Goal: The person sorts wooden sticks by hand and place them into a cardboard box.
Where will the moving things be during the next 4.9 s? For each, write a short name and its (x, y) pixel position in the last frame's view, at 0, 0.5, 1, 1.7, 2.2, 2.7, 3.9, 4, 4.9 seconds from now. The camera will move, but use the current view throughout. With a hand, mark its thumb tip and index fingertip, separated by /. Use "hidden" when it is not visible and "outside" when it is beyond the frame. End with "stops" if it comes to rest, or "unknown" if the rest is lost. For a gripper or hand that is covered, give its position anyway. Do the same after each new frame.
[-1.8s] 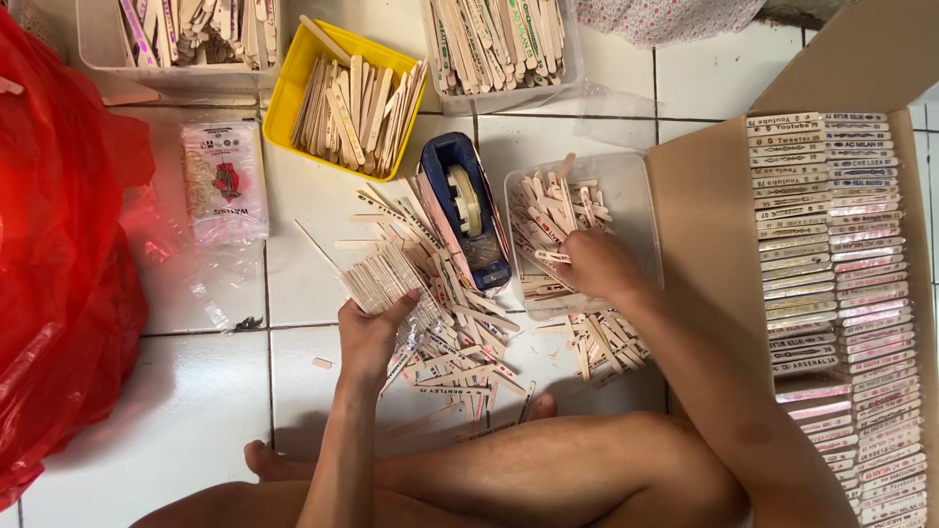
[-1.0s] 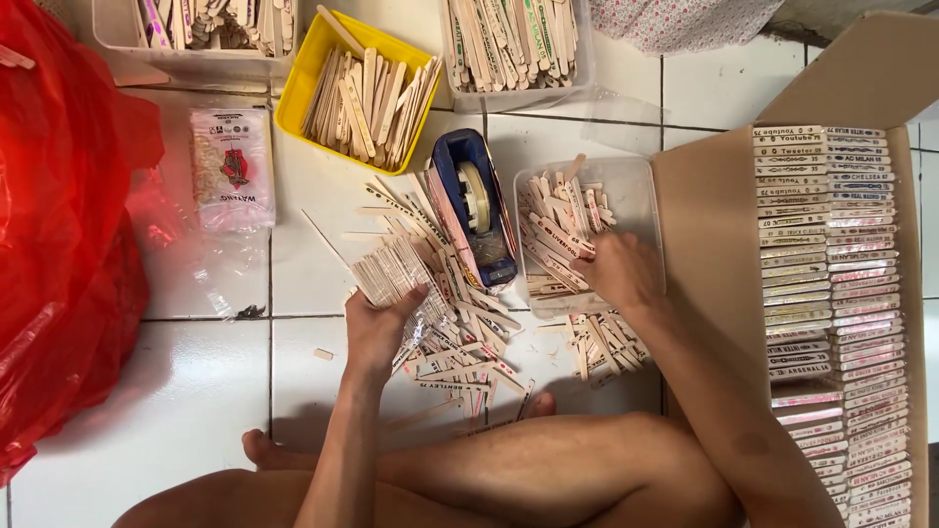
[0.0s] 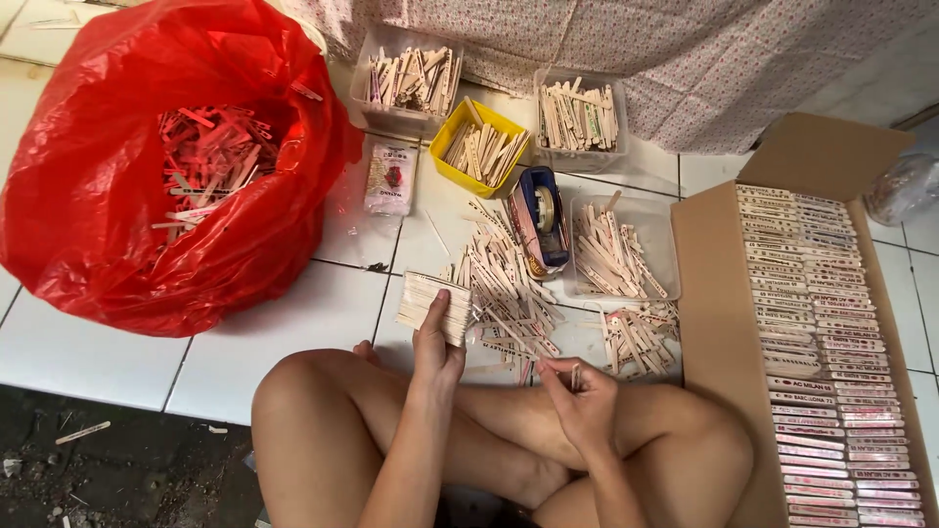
clear plastic packet of wooden sticks: (434, 307) (446, 326) (461, 339) (452, 331) (465, 329) (462, 328) (471, 341) (475, 342) (479, 340)
few printed wooden sticks: (525, 346) (526, 356) (529, 366) (537, 370) (525, 387) (521, 380) (520, 379) (518, 377) (521, 372)
left hand: (447, 293)/(440, 286) (463, 318)/(451, 301) (480, 340)/(467, 320) (454, 328)/(460, 318) (465, 331)/(471, 322) (464, 331)/(468, 321) (502, 353)/(484, 350) (506, 354)/(488, 351) (495, 345)/(485, 351)
right hand: (543, 367)/(543, 362) (540, 378)/(543, 371) (532, 374)/(528, 357) (533, 385)/(519, 383) (522, 392)/(518, 386) (518, 383)/(510, 380) (522, 386)/(516, 364) (513, 383)/(511, 359) (518, 377)/(523, 370)

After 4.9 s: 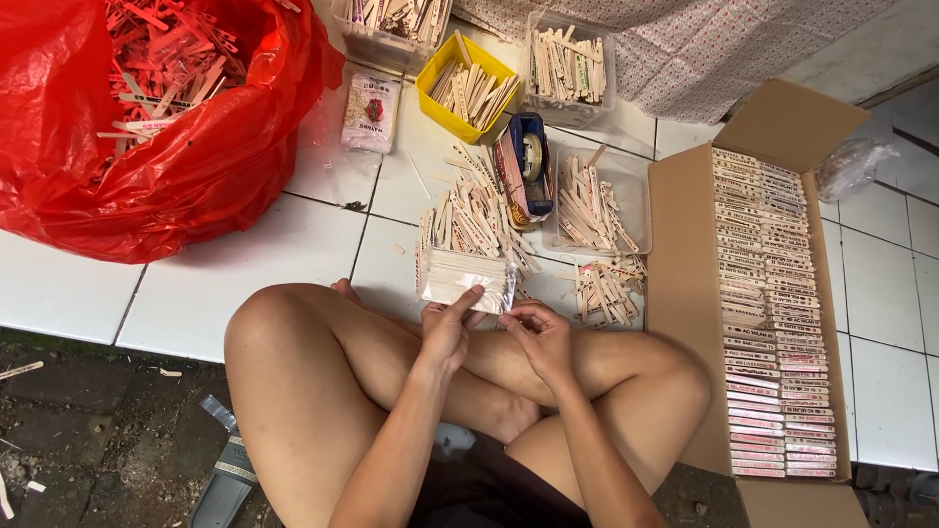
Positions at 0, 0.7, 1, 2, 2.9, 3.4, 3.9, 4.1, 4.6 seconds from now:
clear plastic packet of wooden sticks: (467, 280) (465, 282) (466, 281) (469, 291) (420, 278) (426, 264) (439, 270) stops
wooden stick with pink print: hidden hidden hidden hidden hidden hidden (512, 278) (513, 299) (503, 308)
left hand: (484, 285)/(472, 291) (479, 281)/(467, 283) (478, 282)/(468, 284) (478, 270)/(464, 271) (437, 257)/(410, 261) (441, 252)/(427, 261) (458, 252)/(445, 261) (455, 269)/(445, 270) (455, 264)/(442, 265)
right hand: (501, 319)/(507, 312) (498, 320)/(504, 317) (494, 320)/(497, 318) (489, 317)/(512, 333) (525, 263)/(520, 282) (479, 243)/(476, 231) (521, 303)/(510, 295) (519, 317)/(508, 308) (519, 315)/(496, 316)

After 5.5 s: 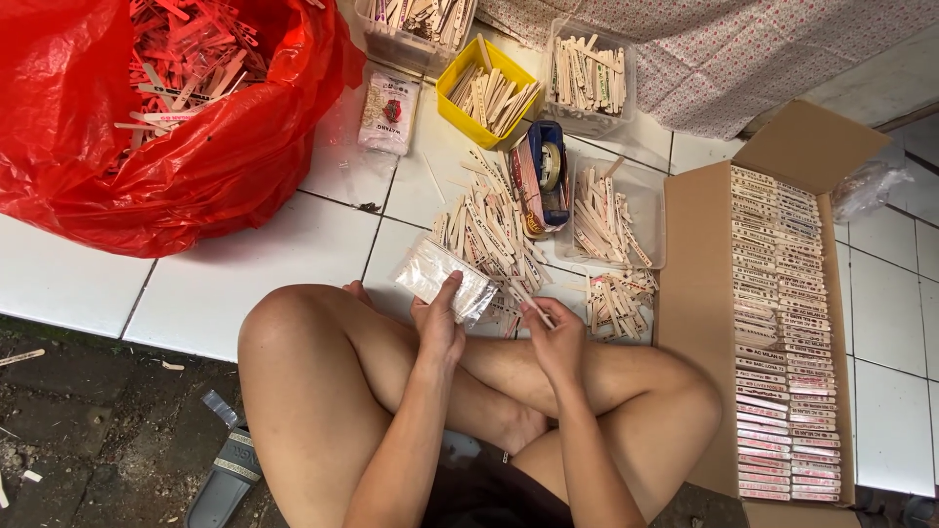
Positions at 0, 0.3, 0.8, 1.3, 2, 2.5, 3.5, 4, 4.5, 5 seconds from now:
clear plastic packet of wooden sticks: (445, 282) (444, 282) (453, 282) (452, 283) (470, 292) (465, 287) (446, 284) stops
wooden stick with pink print: (533, 305) (521, 303) (509, 299) (507, 300) (525, 319) (512, 305) (500, 304) (505, 298) (503, 299) (510, 305)
left hand: (458, 270)/(446, 272) (454, 271)/(443, 276) (465, 272)/(452, 274) (471, 271)/(454, 274) (505, 283)/(483, 282) (493, 278)/(473, 279) (451, 266)/(441, 274) (463, 266)/(442, 271) (474, 271)/(445, 268) (481, 272)/(452, 266)
right hand: (523, 310)/(522, 302) (519, 314)/(513, 294) (518, 311)/(504, 294) (518, 312)/(504, 295) (520, 313)/(520, 312) (505, 310)/(521, 296) (504, 312)/(497, 297) (505, 304)/(502, 293) stops

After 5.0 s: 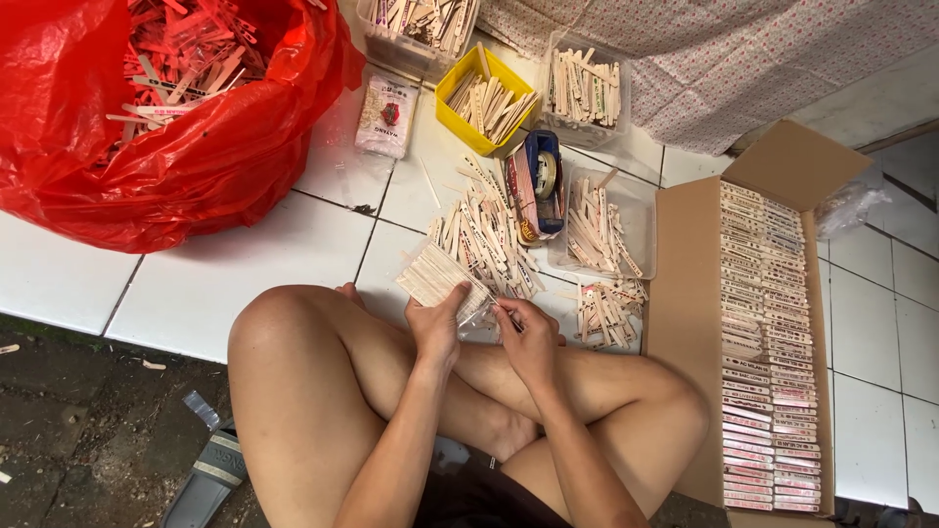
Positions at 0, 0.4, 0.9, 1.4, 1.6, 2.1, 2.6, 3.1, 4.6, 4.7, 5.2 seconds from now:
clear plastic packet of wooden sticks: (445, 283) (456, 290) (455, 294) (465, 297) (464, 296) (466, 295) (427, 284) (455, 283) (443, 291) stops
thin wooden stick: hidden hidden hidden hidden hidden hidden hidden (507, 283) (481, 337) (474, 335) (473, 335)
left hand: (477, 277)/(449, 271) (493, 278)/(466, 281) (489, 284)/(465, 285) (492, 288)/(475, 287) (489, 287)/(472, 285) (491, 288)/(479, 295) (436, 268)/(431, 277) (470, 276)/(458, 278) (462, 270)/(451, 279) stops
right hand: (496, 306)/(494, 298) (502, 314)/(500, 311) (504, 314)/(498, 308) (498, 331)/(509, 300) (505, 323)/(507, 309) (506, 321)/(511, 309) (497, 317)/(496, 302) (510, 281)/(502, 275) (487, 353)/(482, 333) (482, 353)/(478, 333) (478, 348)/(472, 331)

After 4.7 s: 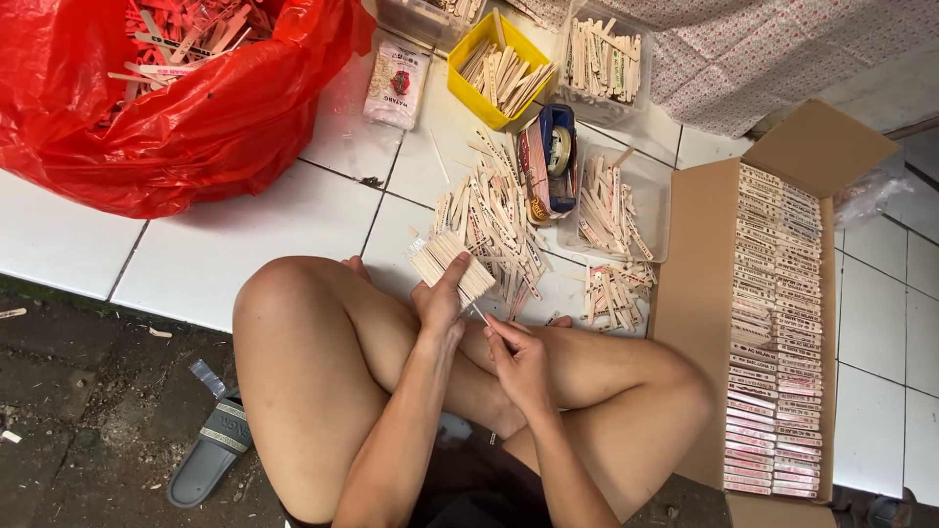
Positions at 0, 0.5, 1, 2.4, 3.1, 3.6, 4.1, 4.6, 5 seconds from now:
clear plastic packet of wooden sticks: (452, 268) (452, 269) (459, 265) (479, 268) (485, 278) (496, 283) (492, 275) (489, 256) (473, 257)
thin wooden stick: (481, 314) (481, 313) (488, 310) (510, 302) hidden hidden hidden hidden hidden
left hand: (472, 246)/(458, 255) (473, 247)/(460, 256) (483, 249)/(469, 257) (511, 264)/(498, 272) (493, 262)/(482, 263) (505, 269)/(497, 268) (502, 266)/(494, 261) (507, 276)/(493, 268) (494, 284)/(457, 255)
right hand: (489, 332)/(486, 312) (485, 327)/(480, 310) (496, 324)/(487, 306) (515, 306)/(510, 307) (519, 319)/(513, 311) (513, 314)/(523, 297) (514, 304)/(518, 301) (507, 277)/(505, 282) (570, 197)/(573, 196)

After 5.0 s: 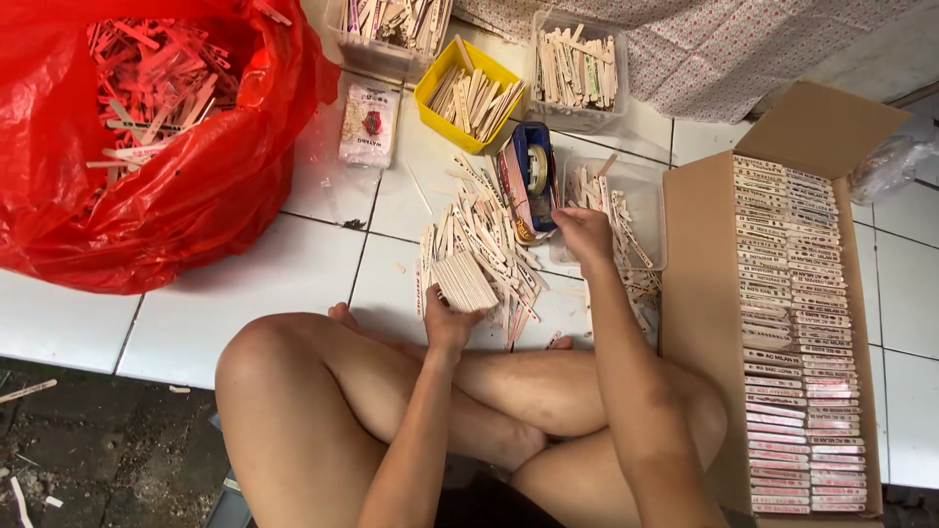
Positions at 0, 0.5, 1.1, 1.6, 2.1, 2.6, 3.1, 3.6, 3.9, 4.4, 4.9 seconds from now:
clear plastic packet of wooden sticks: (462, 283) (456, 279) (456, 266) (456, 266) (456, 266) (456, 266) (472, 287) (467, 279) (496, 315) (493, 337) (491, 330)
strip of clear tape: hidden hidden hidden hidden hidden (547, 228) (534, 272) (478, 289) (494, 295) stops
left hand: (485, 309)/(446, 283) (483, 312)/(430, 274) (546, 221)/(546, 218) (542, 234)/(543, 226) (550, 229)/(551, 225) (543, 229)/(545, 223) (487, 244)/(473, 221) (443, 317)/(451, 289) (477, 307)/(474, 296) (478, 306)/(487, 303) (468, 306)/(464, 297)
right hand: (552, 212)/(555, 210) (554, 188)/(557, 206) (549, 236)/(548, 252) (544, 238)/(540, 242) (552, 235)/(544, 241) (549, 233)/(543, 240) (536, 278)/(542, 253) (503, 303)/(508, 260) (510, 302)/(534, 260) (505, 311)/(526, 276) (510, 303)/(555, 284)

